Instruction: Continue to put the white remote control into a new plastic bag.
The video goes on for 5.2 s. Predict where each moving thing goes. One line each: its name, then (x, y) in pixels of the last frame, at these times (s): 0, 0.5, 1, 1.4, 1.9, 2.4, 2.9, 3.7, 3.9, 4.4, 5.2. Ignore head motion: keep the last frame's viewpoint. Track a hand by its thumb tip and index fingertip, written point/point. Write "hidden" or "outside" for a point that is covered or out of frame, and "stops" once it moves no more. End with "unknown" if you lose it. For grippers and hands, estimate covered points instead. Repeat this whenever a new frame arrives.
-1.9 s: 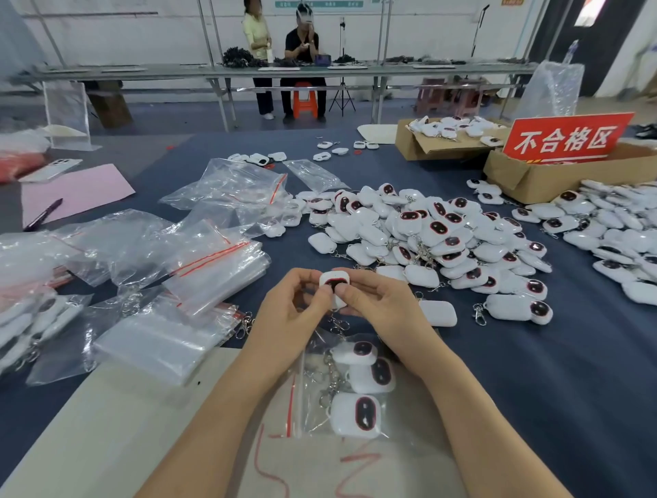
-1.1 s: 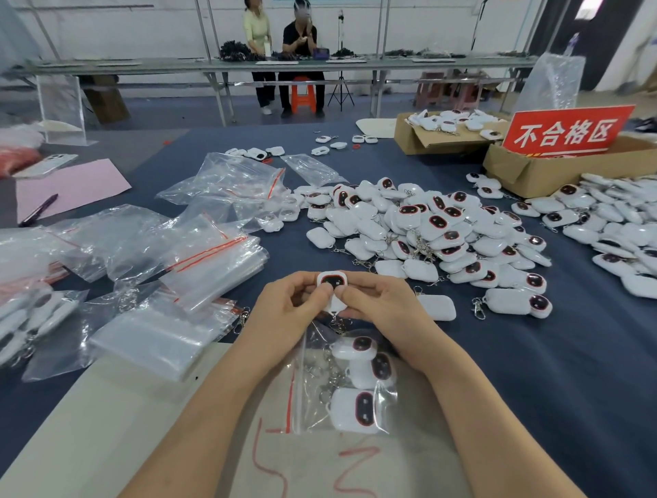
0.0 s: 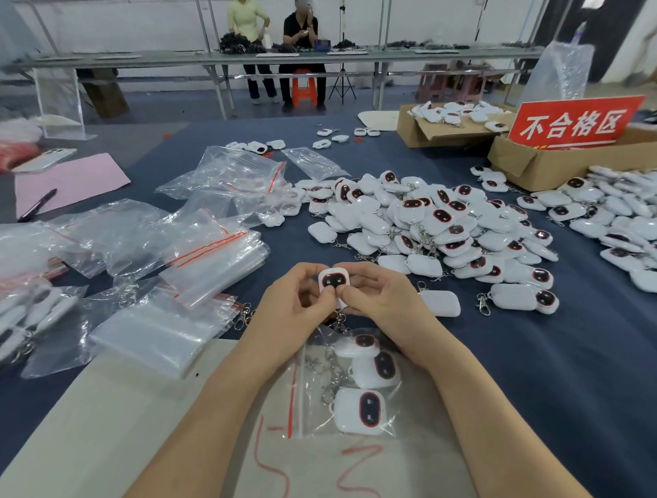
left hand: (334, 287)/(338, 275) (335, 289)/(339, 275) (337, 291)/(335, 283) (326, 282)/(340, 271) (337, 281)/(341, 271) (336, 289)/(338, 281) (337, 285)/(344, 269) (334, 274)/(342, 261) (330, 274)/(334, 261) (330, 276)/(337, 263) (328, 284)/(329, 269)
right hand: (337, 288)/(331, 269) (337, 289)/(333, 270) (336, 292)/(332, 272) (342, 276)/(330, 268) (340, 274)/(331, 268) (346, 286)/(331, 263) (348, 280)/(337, 266) (344, 274)/(333, 261) (340, 277)/(330, 259) (340, 277)/(332, 260) (332, 284)/(327, 264)

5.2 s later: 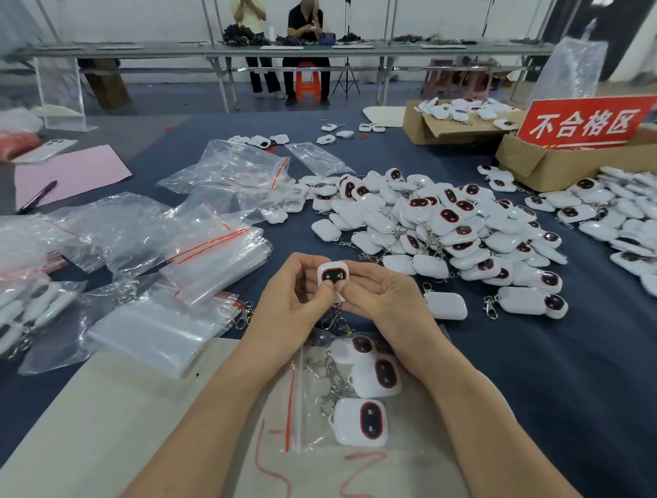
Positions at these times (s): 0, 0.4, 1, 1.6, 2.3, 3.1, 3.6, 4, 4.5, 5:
left hand: (332, 284)/(333, 268) (327, 279)/(335, 264) (330, 277)/(340, 265) (330, 278)/(343, 263) (334, 292)/(341, 259) (352, 285)/(345, 250) (330, 266)/(338, 257) (333, 269)/(338, 252) (335, 276)/(343, 267) (345, 286)/(357, 262)
right hand: (337, 284)/(332, 263) (341, 280)/(330, 264) (341, 278)/(333, 264) (341, 278)/(336, 267) (341, 277)/(336, 267) (354, 267)/(339, 254) (352, 270)/(331, 267) (350, 269)/(339, 257) (343, 280)/(339, 260) (343, 283)/(341, 250)

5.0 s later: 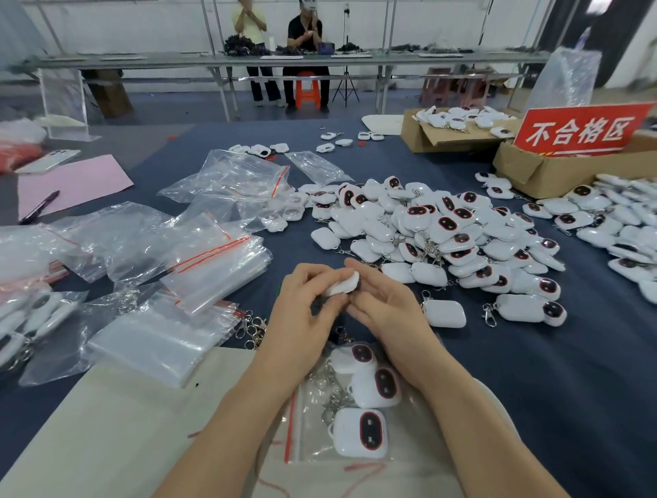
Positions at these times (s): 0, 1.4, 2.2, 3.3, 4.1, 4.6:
white keychain remote control: (342, 284) (275, 399) (249, 388) (268, 389) (347, 431) (390, 461)
clear zip bag containing remotes: (354, 404) (368, 411) (366, 410) (368, 436) (378, 439) (381, 431)
left hand: (344, 294)/(355, 270) (264, 372)/(276, 374) (240, 360)/(245, 362) (254, 363)/(263, 357) (292, 404)/(303, 415) (233, 325)/(269, 321)
right hand: (342, 292)/(341, 259) (317, 333)/(286, 323) (309, 355)/(288, 368) (309, 351)/(300, 365) (300, 354)/(289, 364) (376, 289)/(367, 263)

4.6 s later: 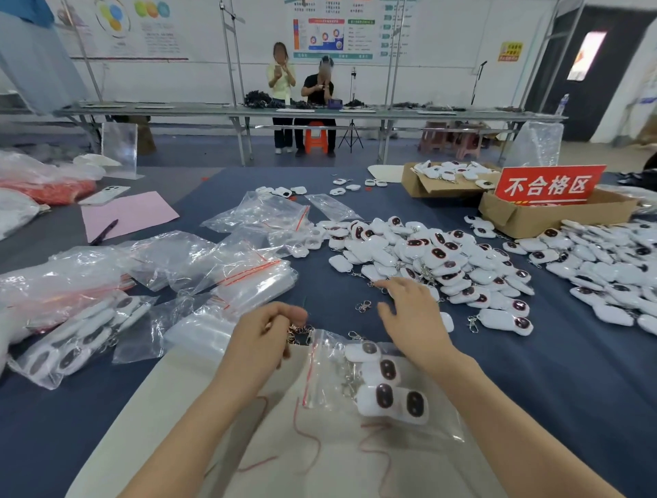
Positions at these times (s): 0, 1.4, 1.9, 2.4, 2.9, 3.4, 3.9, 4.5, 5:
left hand: (278, 321)/(306, 317) (353, 300)/(358, 287) (352, 294)/(357, 295) (356, 299)/(360, 289) (356, 300)/(361, 285) (357, 308)/(362, 283) (358, 310)/(360, 287) (357, 304)/(359, 292) (358, 306)/(357, 299)
right hand: (383, 301)/(375, 282) (361, 302)/(353, 289) (356, 303)/(350, 291) (361, 303)/(352, 288) (362, 302)/(354, 289) (362, 299)/(357, 288) (360, 301)/(354, 289) (362, 307)/(356, 288) (361, 307)/(361, 281)

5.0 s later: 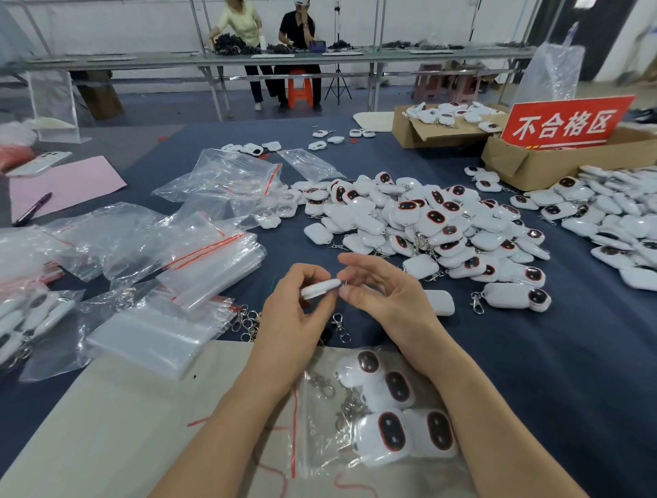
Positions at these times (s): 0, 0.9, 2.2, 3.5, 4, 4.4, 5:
white keychain remote control: (321, 289) (321, 285) (320, 269) (361, 293) (263, 309) (262, 374) (291, 391)
clear zip bag containing remotes: (373, 413) (373, 413) (373, 413) (373, 413) (373, 413) (381, 423) (387, 426)
left hand: (335, 290)/(333, 281) (330, 295)/(328, 261) (326, 271)/(325, 287) (356, 300)/(360, 276) (246, 295)/(262, 296) (240, 357)/(262, 354) (274, 380)/(271, 376)
right hand: (338, 291)/(337, 259) (333, 293)/(328, 264) (351, 276)/(341, 259) (348, 298)/(331, 297) (334, 294)/(306, 290) (320, 375)/(293, 374) (317, 360)/(298, 370)

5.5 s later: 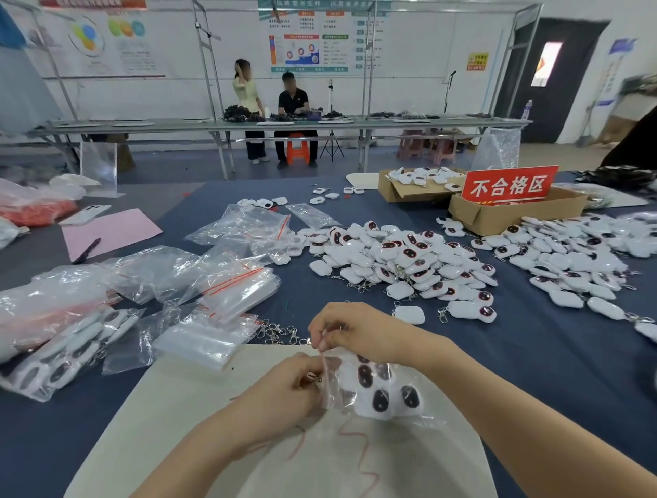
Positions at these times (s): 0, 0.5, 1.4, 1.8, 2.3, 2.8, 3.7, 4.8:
white keychain remote control: (356, 375) (349, 394) stops
white keychain remote control: (409, 314) (389, 310) (356, 304) (338, 303) stops
clear zip bag containing remotes: (378, 388) (364, 385) stops
left hand: (321, 390)/(353, 384) (253, 346)/(281, 332) (348, 307)/(350, 295) (335, 298)/(337, 297) (333, 295)/(337, 287) (329, 294)/(340, 292) (333, 296)/(341, 292) (338, 308)/(345, 290)
right hand: (324, 339)/(313, 344) (361, 278)/(348, 266) (365, 281)/(344, 288) (354, 295)/(339, 296) (342, 302)/(334, 296) (339, 297)/(336, 291) (341, 300)/(336, 298) (343, 299)/(338, 301)

